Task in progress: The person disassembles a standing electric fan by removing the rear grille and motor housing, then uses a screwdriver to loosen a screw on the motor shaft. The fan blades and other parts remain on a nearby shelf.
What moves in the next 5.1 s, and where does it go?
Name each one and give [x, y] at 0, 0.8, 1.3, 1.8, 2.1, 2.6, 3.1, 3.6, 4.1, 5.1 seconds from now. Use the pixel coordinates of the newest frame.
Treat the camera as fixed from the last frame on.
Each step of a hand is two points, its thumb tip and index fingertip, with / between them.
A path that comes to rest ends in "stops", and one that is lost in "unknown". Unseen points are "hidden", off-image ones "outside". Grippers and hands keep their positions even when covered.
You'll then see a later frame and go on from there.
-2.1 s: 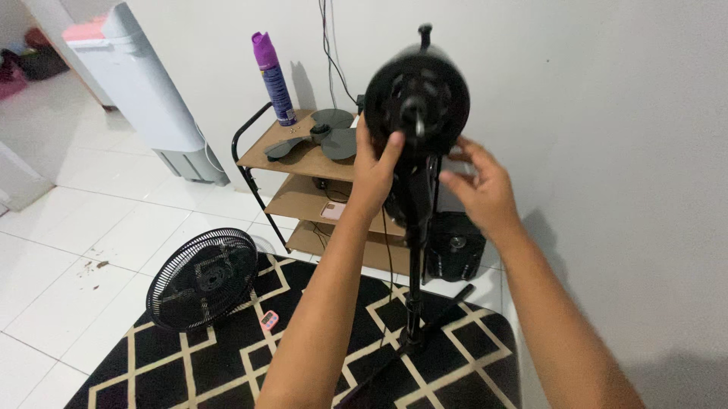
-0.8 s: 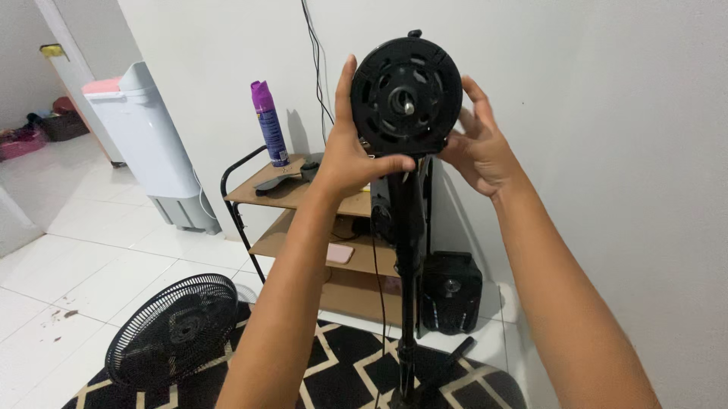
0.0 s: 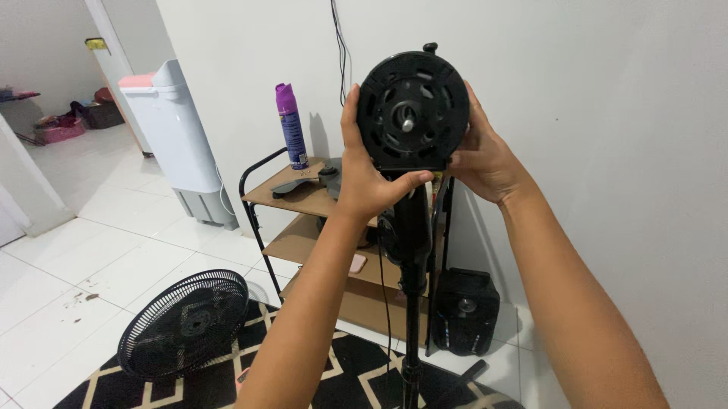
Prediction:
black standing fan body: [407, 227] [409, 223] [406, 220] [407, 223] [407, 222] [411, 223] [416, 222] [415, 226] [416, 224] [412, 210]
left hand: [434, 175]/[352, 89] [433, 166]/[351, 82] [419, 165]/[356, 78] [422, 166]/[363, 91] [404, 167]/[366, 104] [408, 167]/[373, 105] [429, 201]/[413, 171] [427, 202]/[413, 173] [430, 208]/[412, 179] [416, 235]/[387, 182]
right hand: [444, 161]/[455, 77] [434, 156]/[452, 75] [434, 165]/[457, 80] [439, 162]/[433, 93] [451, 159]/[417, 124] [436, 156]/[424, 119] [448, 149]/[431, 128] [440, 152]/[427, 125] [458, 164]/[471, 112] [408, 241]/[426, 225]

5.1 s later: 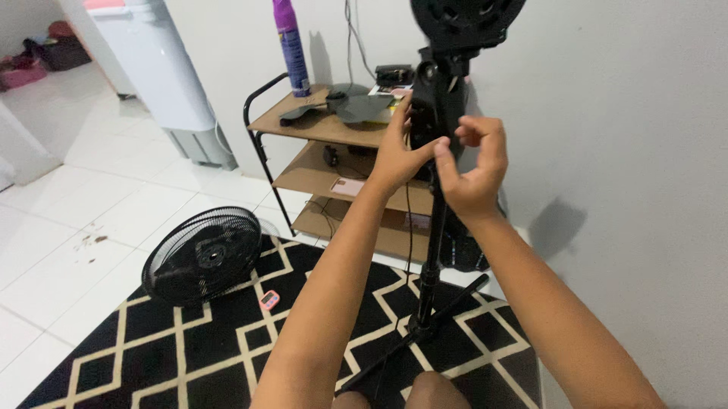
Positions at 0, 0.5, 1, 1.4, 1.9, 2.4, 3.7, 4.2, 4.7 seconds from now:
black standing fan body: [438, 119] [438, 117] [400, 108] [366, 102] [275, 74] [208, 76] [154, 137] [146, 141] [165, 133]
left hand: [442, 144]/[411, 91] [410, 150]/[402, 117] [416, 133]/[377, 106] [382, 119]/[350, 100] [294, 95]/[252, 75] [231, 93]/[184, 66] [175, 133]/[119, 120] [171, 138]/[104, 127] [183, 124]/[144, 120]
right hand: [442, 143]/[462, 124] [351, 146]/[358, 122] [418, 140]/[432, 100] [362, 148]/[380, 114] [275, 124]/[287, 96] [210, 127]/[225, 92] [174, 175]/[181, 131] [169, 177]/[174, 141] [186, 177]/[188, 147]

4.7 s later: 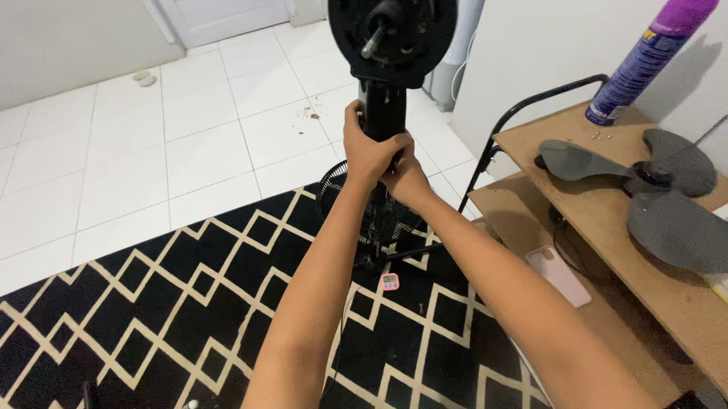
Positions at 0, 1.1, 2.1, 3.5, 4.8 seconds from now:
black standing fan body: [383, 119] [502, 103] [525, 79] [518, 55] [540, 74]
left hand: [408, 136]/[369, 104] [532, 116]/[495, 80] [541, 100]/[501, 64] [531, 80]/[495, 49] [555, 99]/[522, 49]
right hand: [375, 170]/[398, 134] [477, 147]/[507, 117] [498, 131]/[518, 105] [521, 135]/[544, 111] [536, 134]/[537, 114]

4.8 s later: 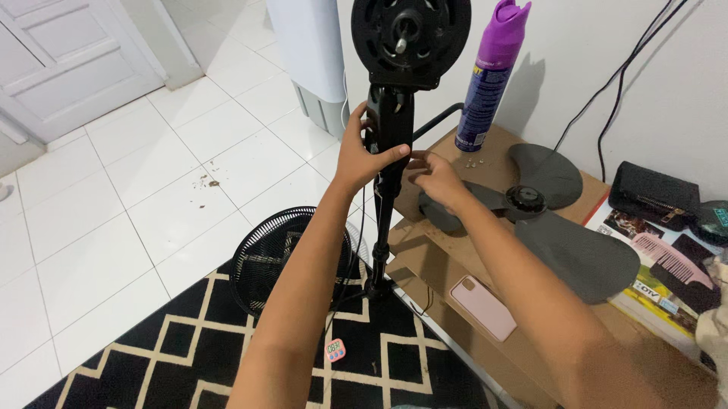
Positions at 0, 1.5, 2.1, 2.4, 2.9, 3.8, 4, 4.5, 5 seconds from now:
small silver screw: [481, 162] hidden [493, 143] [501, 105] [455, 53] [428, 6] [428, 3] hidden hidden
left hand: [409, 151]/[367, 102] [398, 151]/[364, 117] [397, 151]/[364, 117] [403, 153]/[370, 118] [407, 153]/[372, 119] [413, 155]/[376, 119] stops
right hand: [412, 177]/[408, 155] [465, 168]/[466, 169] [494, 148]/[492, 140] [498, 110]/[500, 101] [453, 53]/[458, 46] [437, 0]/[436, 5] [438, 1]/outside [435, 0]/outside [440, 6]/outside

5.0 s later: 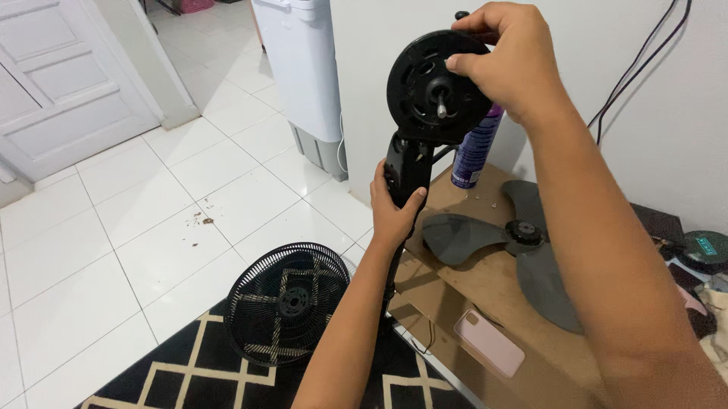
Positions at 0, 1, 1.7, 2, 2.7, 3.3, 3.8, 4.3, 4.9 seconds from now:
small silver screw: hidden hidden hidden [456, 70] [440, 62] stops
small silver screw: [477, 197] [477, 197] [477, 197] [477, 197] [477, 197] [465, 185] [458, 179] [509, 103] [466, 98]
right hand: [449, 62]/[451, 29] [455, 63]/[449, 32] [458, 70]/[451, 31] [458, 61]/[454, 26] [524, 101]/[514, 102] [459, 198]/[460, 194] [462, 177]/[458, 179] [510, 111]/[511, 101] [461, 105]/[472, 103]

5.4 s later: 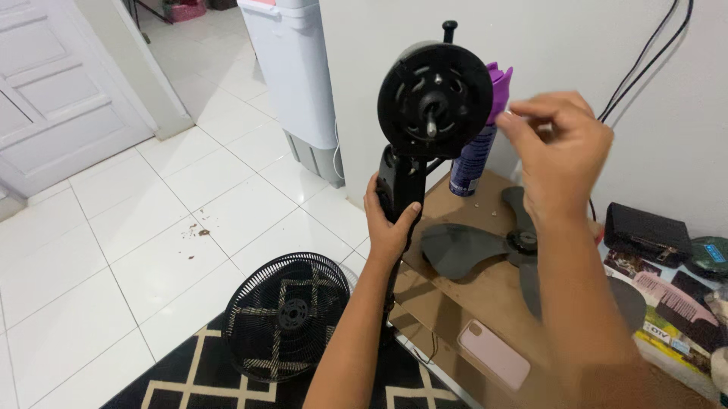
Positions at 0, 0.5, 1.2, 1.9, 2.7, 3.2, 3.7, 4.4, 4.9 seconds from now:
black standing fan body: [403, 187] [396, 184] [392, 184] [394, 186] [403, 191] [380, 170] [383, 171] [381, 173] [401, 178]
small silver screw: [506, 111] [500, 240] [486, 284] hidden hidden hidden hidden hidden [482, 282]
left hand: [418, 206]/[378, 172] [411, 204]/[374, 172] [407, 202]/[368, 171] [406, 209]/[354, 170] [415, 217]/[376, 178] [393, 198]/[354, 161] [389, 196]/[352, 163] [398, 199]/[356, 162] [410, 206]/[374, 168]
right hand: [501, 122]/[510, 118] [502, 245]/[500, 240] [485, 286]/[485, 278] [475, 266]/[483, 258] [420, 251]/[428, 227] [409, 245]/[415, 222] [410, 239]/[418, 218] [396, 244]/[408, 209] [387, 219]/[413, 178]

